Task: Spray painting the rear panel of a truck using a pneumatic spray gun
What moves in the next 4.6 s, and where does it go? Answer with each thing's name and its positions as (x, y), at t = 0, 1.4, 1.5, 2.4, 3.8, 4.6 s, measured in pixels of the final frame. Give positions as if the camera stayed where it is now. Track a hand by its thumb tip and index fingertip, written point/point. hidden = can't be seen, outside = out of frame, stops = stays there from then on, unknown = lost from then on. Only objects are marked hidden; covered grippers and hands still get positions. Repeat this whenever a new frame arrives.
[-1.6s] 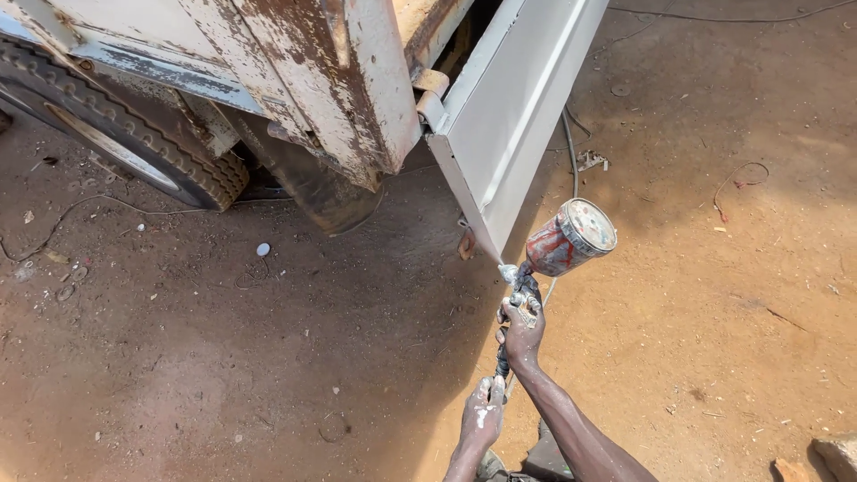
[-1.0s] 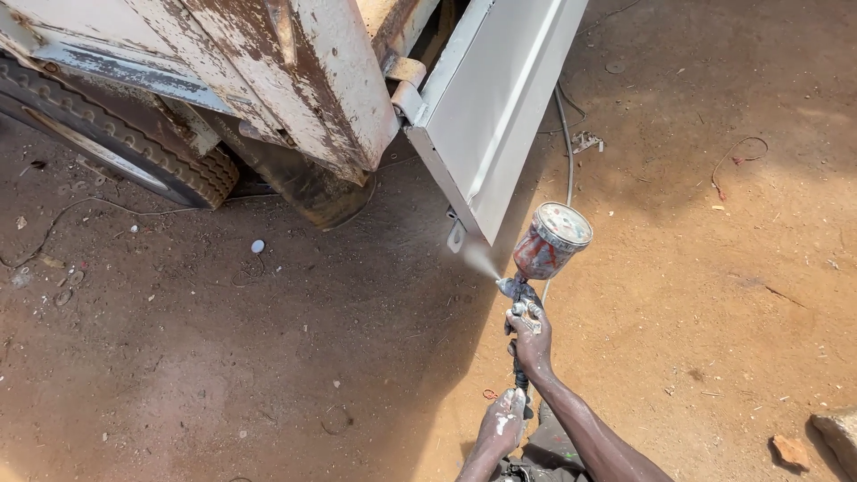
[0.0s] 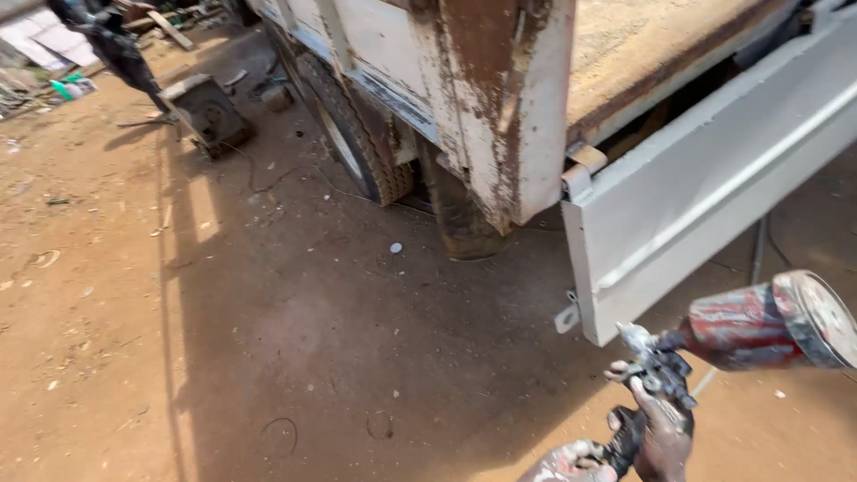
spray gun with red paint cup: (703, 341) (755, 136) (777, 131) (831, 91) outside outside
gray air hose: (616, 458) (744, 294) (739, 292) (824, 242) (850, 197) outside
left hand: (609, 466)/(608, 463) (768, 278)/(720, 285) (756, 279)/(748, 275) (845, 235)/(838, 235) outside/(841, 171) outside
right hand: (632, 380)/(622, 370) (724, 204)/(723, 206) (735, 194)/(737, 193) (812, 152)/(799, 147) (855, 133)/(854, 125) outside

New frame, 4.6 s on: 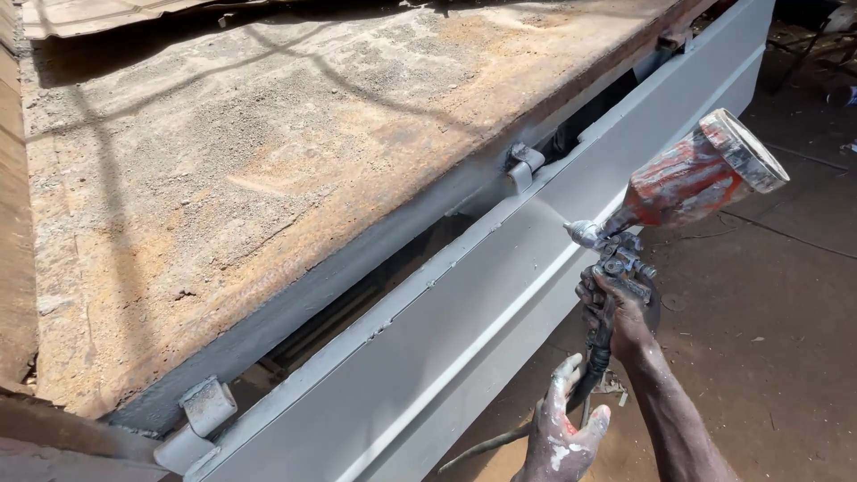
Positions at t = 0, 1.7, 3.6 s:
spray gun with red paint cup: (640, 217) (761, 54) (727, 113)
gray air hose: (576, 398) (709, 273) (737, 266)
left hand: (601, 410)/(580, 355) (717, 293)/(695, 294) (753, 260)/(717, 254)
right hand: (596, 276)/(590, 276) (735, 108)/(738, 111) (730, 165)/(719, 175)

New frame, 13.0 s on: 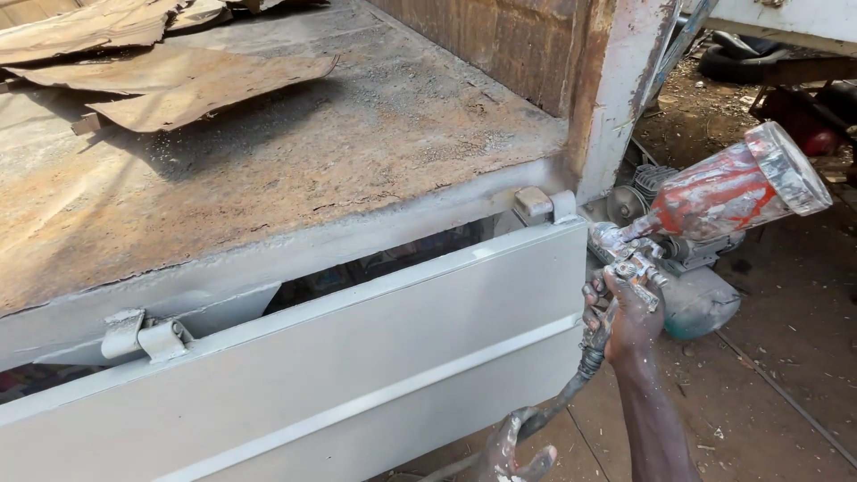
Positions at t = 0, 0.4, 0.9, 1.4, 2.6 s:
spray gun with red paint cup: (667, 225) (512, 247) (376, 297) (587, 242) (393, 295)
gray air hose: (552, 408) (503, 437) (540, 437) (580, 436) outside
left hand: (555, 446)/(534, 407) (522, 449)/(517, 431) unknown
right hand: (608, 274)/(627, 259) (483, 311)/(491, 318) (380, 373)/(376, 349) (559, 313)/(564, 316) (381, 366)/(379, 347)

